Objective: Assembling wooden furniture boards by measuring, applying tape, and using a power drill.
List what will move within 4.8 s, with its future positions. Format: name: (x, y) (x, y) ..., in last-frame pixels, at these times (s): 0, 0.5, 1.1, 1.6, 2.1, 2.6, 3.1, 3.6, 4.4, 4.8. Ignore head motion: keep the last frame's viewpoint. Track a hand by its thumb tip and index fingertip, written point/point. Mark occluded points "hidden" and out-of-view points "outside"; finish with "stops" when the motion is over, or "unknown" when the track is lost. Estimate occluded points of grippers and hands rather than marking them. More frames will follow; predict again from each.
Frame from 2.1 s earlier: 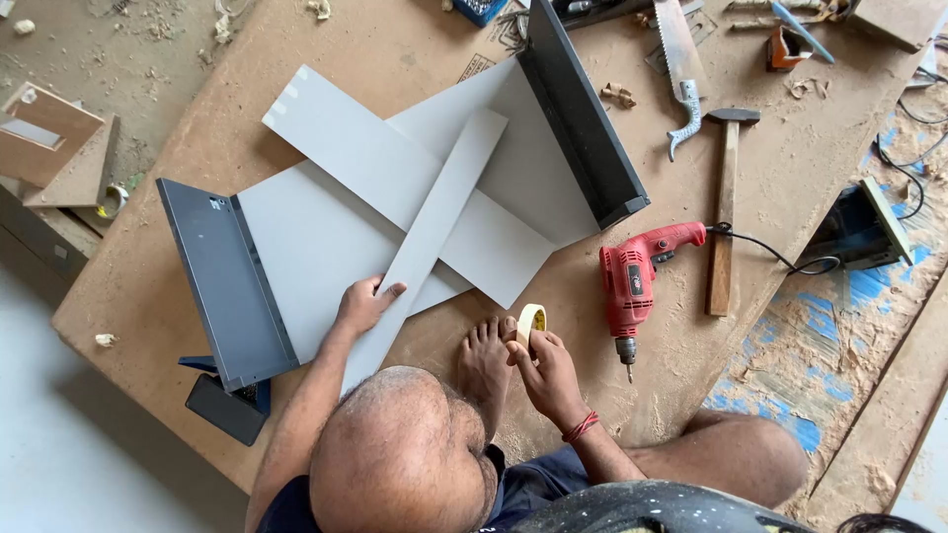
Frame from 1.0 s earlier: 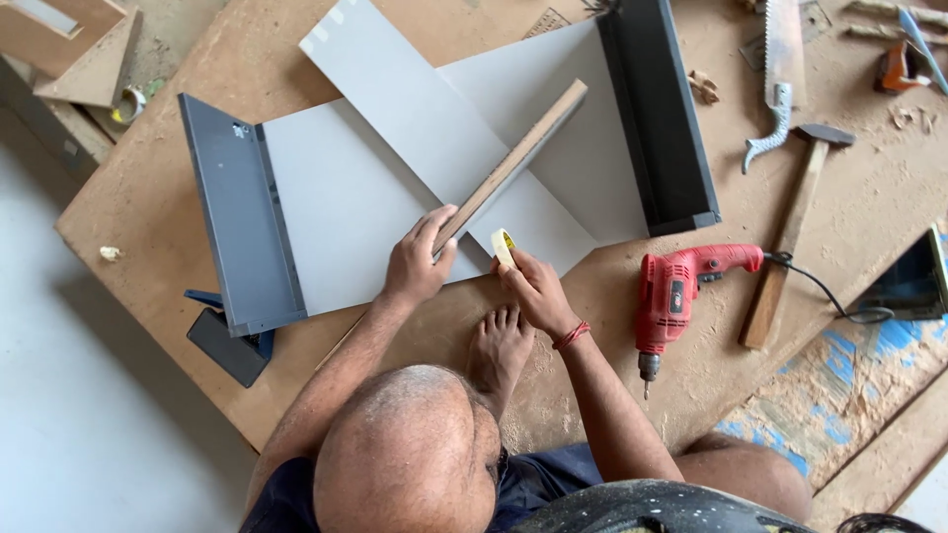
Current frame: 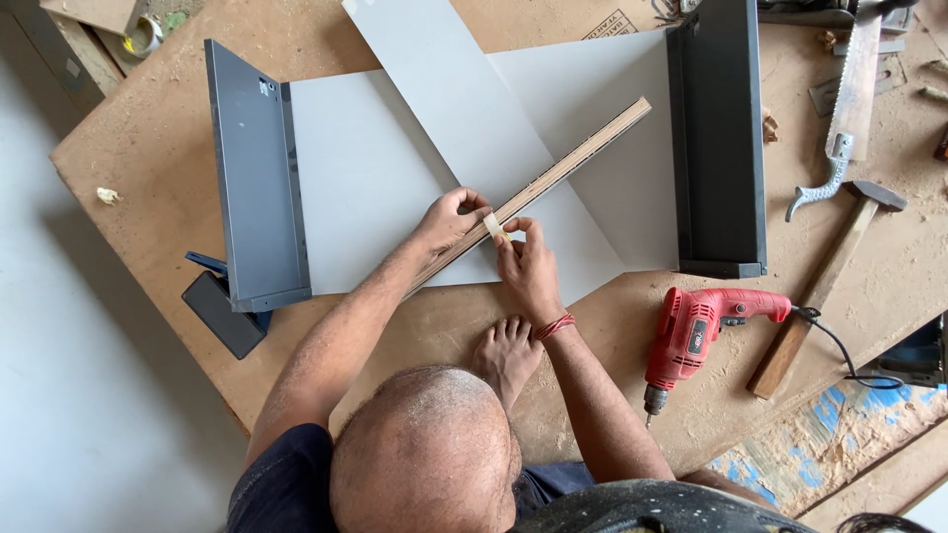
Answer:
narrow grey laminated plywood strip: (483, 231) (483, 229) (478, 232) (473, 239) (462, 257) (465, 268) (472, 273) (469, 274) (462, 279) (455, 286)
masking tape roll with yellow core: (504, 246) (503, 245) (505, 250) (504, 271) (513, 286) (516, 267) (519, 274) (513, 275) (506, 305) (539, 285)
left hand: (489, 210)/(485, 207) (482, 229)/(473, 194) (485, 237)/(482, 210) (492, 230)/(483, 222) (484, 258)/(463, 246) (506, 261)/(494, 250) (508, 237)/(506, 243) (501, 260)/(500, 237) (510, 260)/(498, 250) (503, 274)/(490, 234)
right hand: (498, 238)/(509, 227) (499, 239)/(508, 230) (498, 244)/(509, 233) (502, 232)/(497, 239) (525, 262)/(510, 251) (512, 270)/(518, 245) (517, 269)/(523, 262) (513, 269)/(523, 263) (521, 268)/(515, 273) (543, 290)/(546, 257)

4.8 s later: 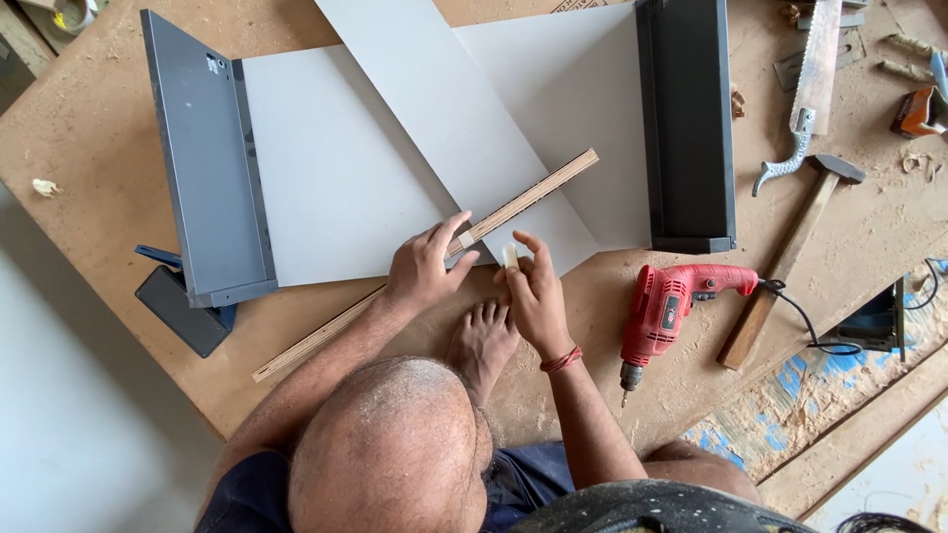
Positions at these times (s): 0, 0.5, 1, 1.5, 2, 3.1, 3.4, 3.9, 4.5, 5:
narrow grey laminated plywood strip: (427, 265) (427, 271) (430, 275) (428, 271) (423, 268) (424, 290) (422, 290) (417, 292) (406, 286) (401, 282)
masking tape roll with yellow core: (511, 262) (500, 252) (501, 250) (500, 274) (486, 281) (523, 255) (523, 256) (523, 285) (513, 283) (517, 289)
left hand: (475, 253)/(461, 212) (482, 208)/(474, 215) (480, 226)/(489, 217) (481, 241)/(487, 213) (498, 228)/(487, 214) (510, 218)/(502, 224) (495, 234)/(503, 223) (494, 253)/(504, 221) (522, 233)/(509, 226) (514, 244)/(507, 226)
right hand: (515, 267)/(517, 234) (498, 245)/(503, 234) (502, 248)/(509, 238) (496, 237)/(492, 245) (498, 245)/(487, 250) (525, 247)/(530, 237) (523, 251)/(528, 241) (518, 251)/(512, 258) (518, 239)/(509, 247) (537, 260)/(522, 251)

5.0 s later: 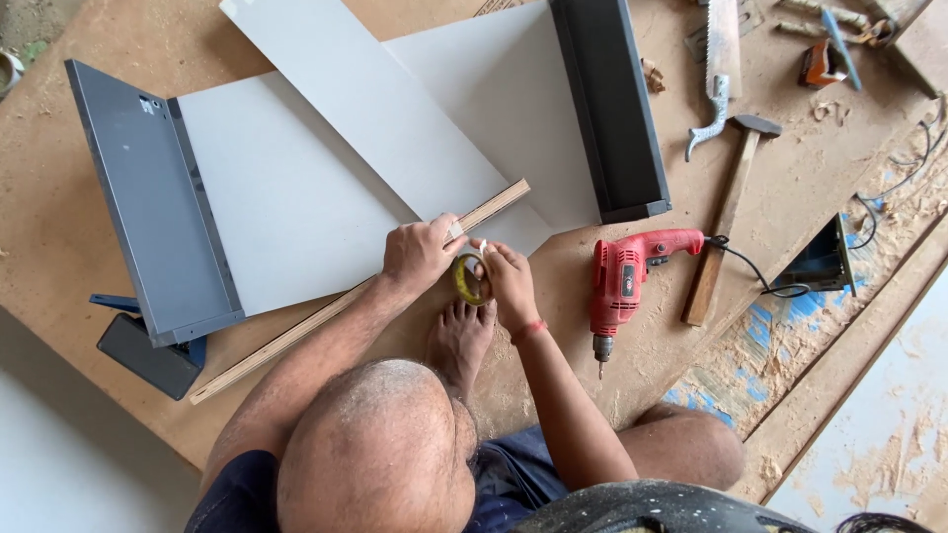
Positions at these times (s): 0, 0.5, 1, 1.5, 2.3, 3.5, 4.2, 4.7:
narrow grey laminated plywood strip: (360, 292) (359, 301) (360, 304) (360, 298) (349, 306) (347, 321) stops
masking tape roll with yellow core: (474, 278) (485, 249) (487, 248) (487, 249) (478, 277) (500, 255) (498, 251) (495, 278)
left hand: (465, 236)/(455, 220) (472, 239)/(465, 232) (475, 216)/(469, 219) (468, 243)/(473, 210) (482, 230)/(474, 218) (480, 213)/(471, 220) (478, 246)/(484, 215) (494, 248)/(483, 214)
right hand: (488, 246)/(473, 240) (483, 251)/(489, 226) (485, 241)/(490, 234) (487, 243)/(492, 236) (486, 235)/(476, 244) (500, 249)/(505, 234) (498, 246)/(507, 232) (494, 235)/(490, 246)

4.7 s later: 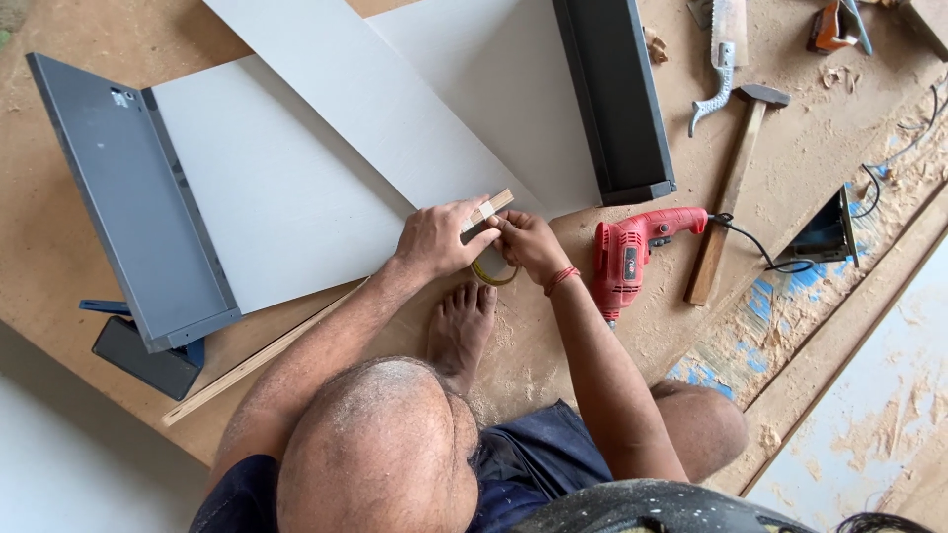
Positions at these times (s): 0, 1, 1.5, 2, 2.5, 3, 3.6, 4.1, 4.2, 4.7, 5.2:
narrow grey laminated plywood strip: (341, 305) (350, 299) (346, 304) (345, 300) (338, 294) (333, 296) (335, 304) (394, 243) (401, 234) (395, 227) (394, 223)
masking tape roll with yellow core: (495, 261) (518, 219) (515, 224) (515, 223) (519, 255) (496, 257) (498, 305) (488, 298) (485, 292) (425, 261) (426, 258)
left hand: (493, 231)/(481, 195) (509, 217)/(498, 203) (493, 186)/(489, 193) (495, 213)/(499, 187) (498, 216)/(502, 187) (509, 206)/(484, 210) (441, 262)/(427, 219) (437, 220)/(425, 201) (445, 212)/(431, 186) (400, 245)/(385, 218) (409, 221)/(394, 206)
right hand: (493, 216)/(489, 227) (516, 226)/(525, 188) (513, 218)/(521, 199) (516, 216)/(522, 200) (512, 213)/(506, 221) (510, 216)/(501, 219) (521, 280)/(504, 280) (506, 276)/(489, 266) (500, 271)/(485, 261) (429, 270)/(427, 233) (431, 263)/(432, 231)

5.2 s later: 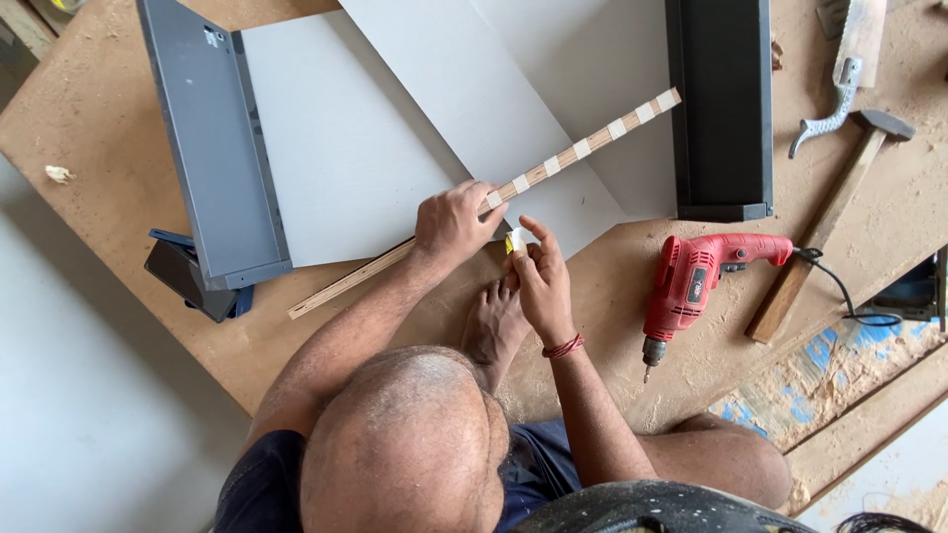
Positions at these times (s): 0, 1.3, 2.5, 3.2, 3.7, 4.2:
masking tape roll with yellow core: (514, 246) (483, 235) (478, 256) (452, 274) (455, 259) (460, 258)
left hand: (502, 205)/(489, 188) (457, 177)/(447, 182) (460, 229)/(468, 195) (465, 222)/(459, 190) (437, 213)/(430, 215) (443, 217)/(443, 209)
right hand: (520, 251)/(525, 220) (482, 227)/(489, 214) (473, 217)/(465, 228) (462, 270)/(463, 260) (456, 255)/(466, 233) (457, 256)/(470, 240)

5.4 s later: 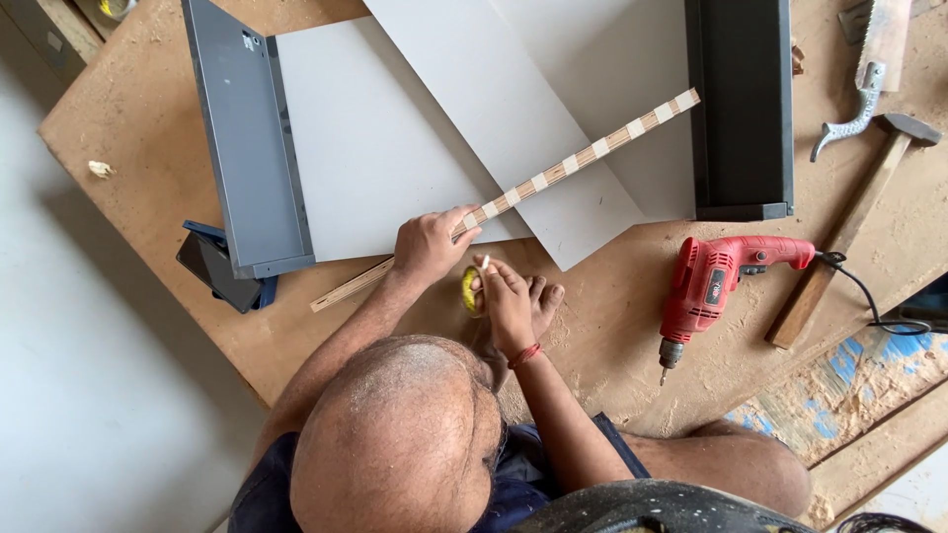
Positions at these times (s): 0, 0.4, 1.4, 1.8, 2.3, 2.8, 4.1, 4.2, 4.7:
narrow grey laminated plywood strip: (507, 201) (515, 197) (524, 197) (518, 197) (506, 183) (522, 144) (538, 136) (538, 135) (526, 144)
masking tape roll with yellow core: (474, 289) (469, 249) (463, 262) (461, 276) (471, 282) (476, 238) (460, 246) (462, 255) (464, 265)
left hand: (479, 233)/(469, 207) (455, 237)/(445, 237) (443, 252)/(453, 224) (456, 249)/(449, 223) (453, 229)/(441, 216) (456, 223)/(445, 189) (443, 240)/(439, 214) (441, 240)/(438, 212) (451, 230)/(434, 210)
right hand: (496, 271)/(486, 261) (462, 258)/(472, 232) (460, 259)/(474, 241) (457, 243)/(453, 251) (492, 268)/(481, 257) (480, 247)/(485, 216) (454, 244)/(465, 228) (460, 244)/(466, 237) (453, 229)/(448, 236)

